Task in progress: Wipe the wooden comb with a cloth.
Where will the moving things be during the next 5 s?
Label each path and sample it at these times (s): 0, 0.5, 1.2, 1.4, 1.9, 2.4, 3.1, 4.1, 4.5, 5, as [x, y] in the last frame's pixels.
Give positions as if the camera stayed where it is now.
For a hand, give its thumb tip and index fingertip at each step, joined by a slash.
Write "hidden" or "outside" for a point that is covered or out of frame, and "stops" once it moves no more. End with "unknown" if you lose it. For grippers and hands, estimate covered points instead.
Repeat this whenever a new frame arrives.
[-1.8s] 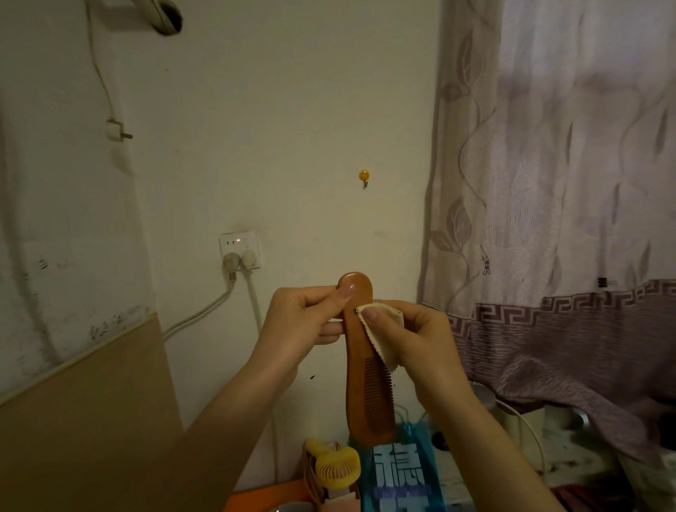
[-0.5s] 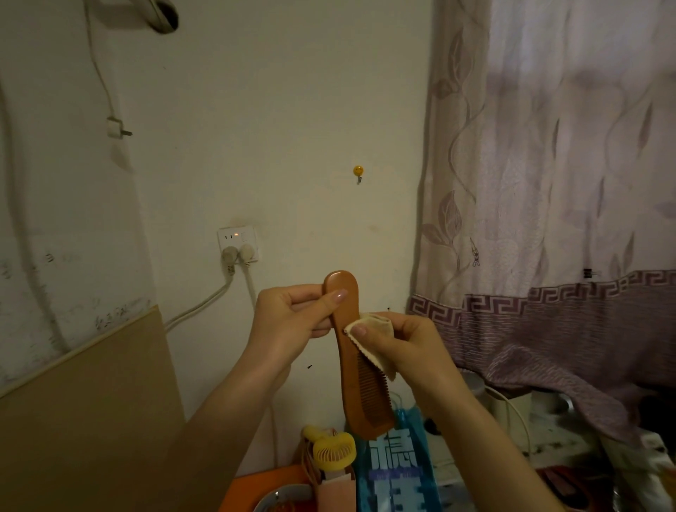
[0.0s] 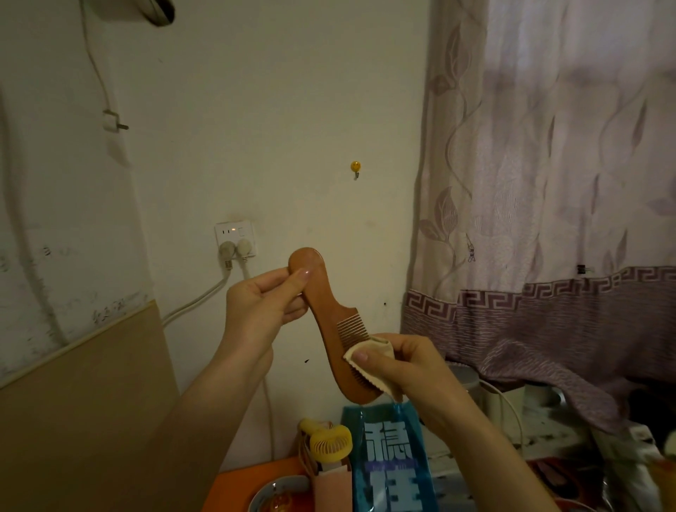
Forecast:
wooden comb: [334, 327] [333, 330] [327, 304] [325, 305] [334, 303] [354, 302] [347, 321] [336, 334] [334, 349] [335, 350]
small beige cloth: [373, 363] [381, 348] [422, 327] [417, 331] [399, 326] [364, 333] [385, 337] [401, 326] [385, 322] [383, 330]
left hand: [307, 269]/[308, 270] [308, 295]/[310, 273] [287, 288]/[280, 278] [284, 290]/[278, 282] [293, 307]/[285, 302] [319, 319]/[307, 317] [311, 339]/[295, 333] [299, 352]/[287, 342] [295, 353]/[284, 343] [295, 339]/[293, 324]
right hand: [357, 353]/[347, 351] [368, 345]/[357, 346] [413, 312]/[398, 318] [410, 317]/[395, 322] [395, 307]/[387, 304] [355, 314]/[354, 313] [380, 320]/[385, 313] [396, 309]/[395, 298] [395, 316]/[377, 304] [388, 327]/[375, 310]

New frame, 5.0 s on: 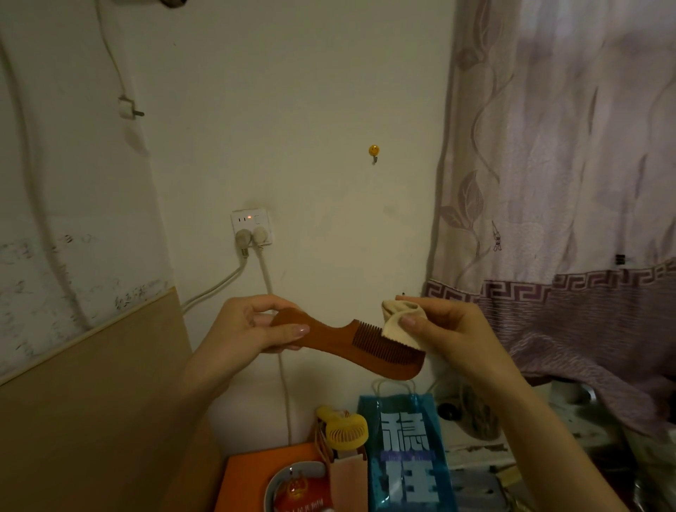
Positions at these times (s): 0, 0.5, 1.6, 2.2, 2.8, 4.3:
wooden comb: [350, 342] [380, 376] [383, 369] [383, 407] [443, 487] outside
small beige cloth: [400, 323] [379, 346] [408, 346] [437, 377] [519, 498] outside
left hand: [308, 330]/[307, 314] [352, 327]/[353, 306] [370, 387]/[379, 346] [365, 410]/[390, 383] [412, 469]/[413, 452] outside
right hand: [406, 319]/[392, 301] [365, 351]/[356, 328] [399, 329]/[405, 308] [431, 360]/[431, 350] [516, 473]/[508, 469] outside

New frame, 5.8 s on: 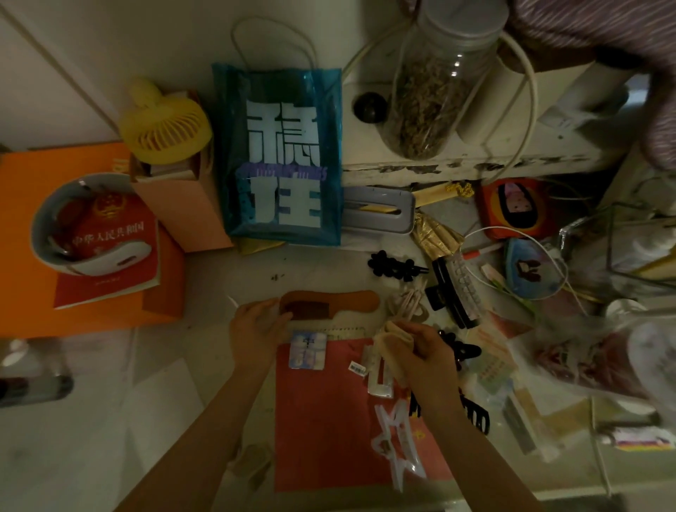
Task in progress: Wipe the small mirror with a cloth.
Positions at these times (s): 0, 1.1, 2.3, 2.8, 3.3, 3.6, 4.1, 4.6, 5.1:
small beige cloth: [391, 349] [289, 427] [299, 430] stops
small folding compact mirror: [307, 350] [307, 350] [307, 350] [301, 339] [321, 298] [340, 268] [393, 199] hidden hidden
left hand: [287, 317]/[279, 303] [249, 418]/[227, 381] [279, 373]/[262, 341] [276, 334]/[279, 306] [290, 297]/[294, 272] [307, 269]/[308, 250] [349, 252]/[363, 107] unknown
right hand: [384, 338]/[391, 324] [284, 422]/[285, 410] [314, 365]/[316, 327] [311, 367]/[311, 314] [320, 339]/[343, 246] [315, 317]/[358, 240] [380, 266]/[415, 128] unknown

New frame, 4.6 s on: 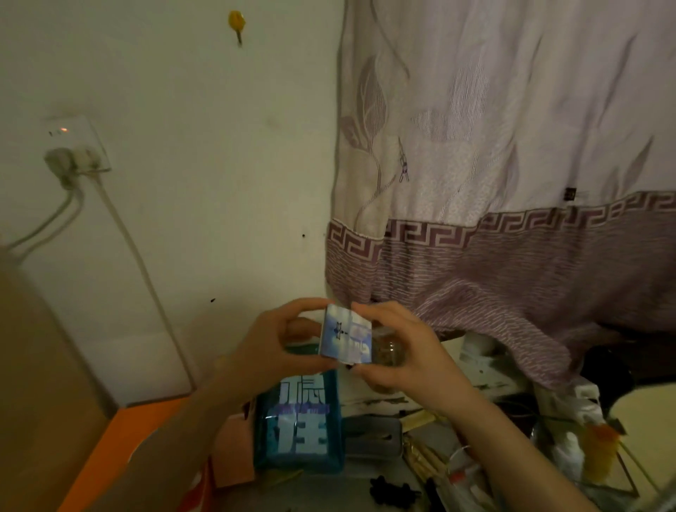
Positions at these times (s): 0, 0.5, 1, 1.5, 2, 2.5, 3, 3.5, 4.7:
small folding compact mirror: [346, 335] [349, 241] [364, 242] [359, 256] [363, 269] [330, 333] [303, 449] outside [277, 490]
left hand: [337, 365]/[335, 304] [339, 277]/[338, 204] [339, 266]/[331, 200] [336, 280]/[329, 221] [334, 295]/[318, 242] [303, 364]/[293, 311] [283, 482]/[274, 425] outside outside/[250, 467]
right hand: [350, 368]/[352, 305] [345, 278]/[344, 209] [374, 266]/[376, 206] [375, 277]/[375, 215] [407, 281]/[387, 230] [357, 364]/[357, 318] outside/[335, 496] outside [352, 510]/[346, 505]

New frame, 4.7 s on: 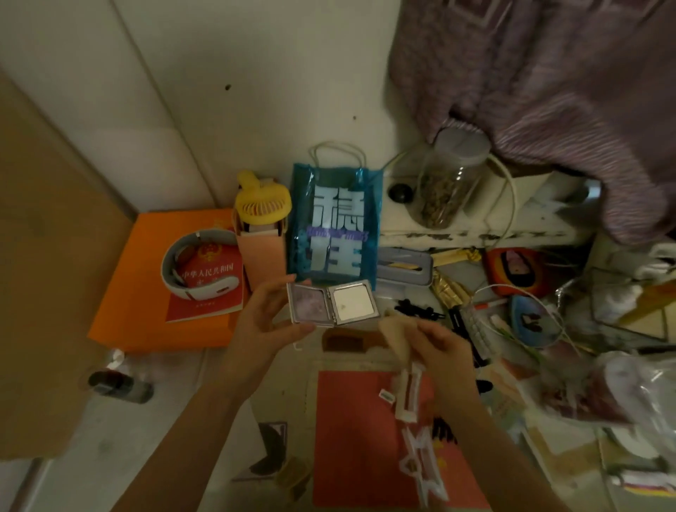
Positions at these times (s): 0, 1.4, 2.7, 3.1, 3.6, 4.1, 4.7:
small beige cloth: [395, 337] [566, 76] outside [579, 90] outside [541, 67] [520, 19]
small folding compact mirror: [332, 304] [508, 84] [519, 71] [532, 83] [538, 102] [502, 61] [494, 88]
left hand: [310, 327]/[300, 281] [477, 106]/[446, 15] [455, 101]/outside [508, 96]/[444, 6] [495, 134]/[484, 20] [492, 93]/outside [496, 97]/[474, 3]
right hand: [404, 328]/[400, 324] [538, 116]/[526, 58] outside [577, 109]/[577, 69] [609, 26]/outside [551, 76]/[515, 59] [513, 25]/[489, 0]

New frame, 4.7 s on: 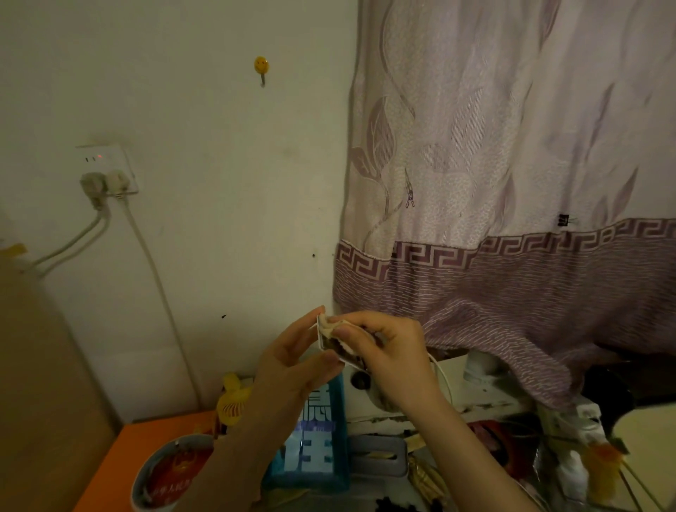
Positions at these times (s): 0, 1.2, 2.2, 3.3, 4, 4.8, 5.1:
small beige cloth: [334, 330] [362, 328] [399, 342] [392, 368] [399, 373] [397, 366] [393, 366]
small folding compact mirror: [342, 346] [350, 339] [329, 311] [330, 318] [337, 321] [357, 325] [367, 320]
left hand: [337, 355]/[331, 310] [322, 347]/[319, 308] [289, 327]/[288, 287] [298, 328]/[291, 283] [306, 332]/[302, 278] [349, 324]/[349, 283] [366, 330]/[356, 271]
right hand: [340, 325]/[329, 317] [372, 324]/[361, 314] [410, 327]/[403, 311] [374, 357]/[367, 307] [377, 356]/[376, 310] [383, 353]/[382, 301] [382, 352]/[374, 300]

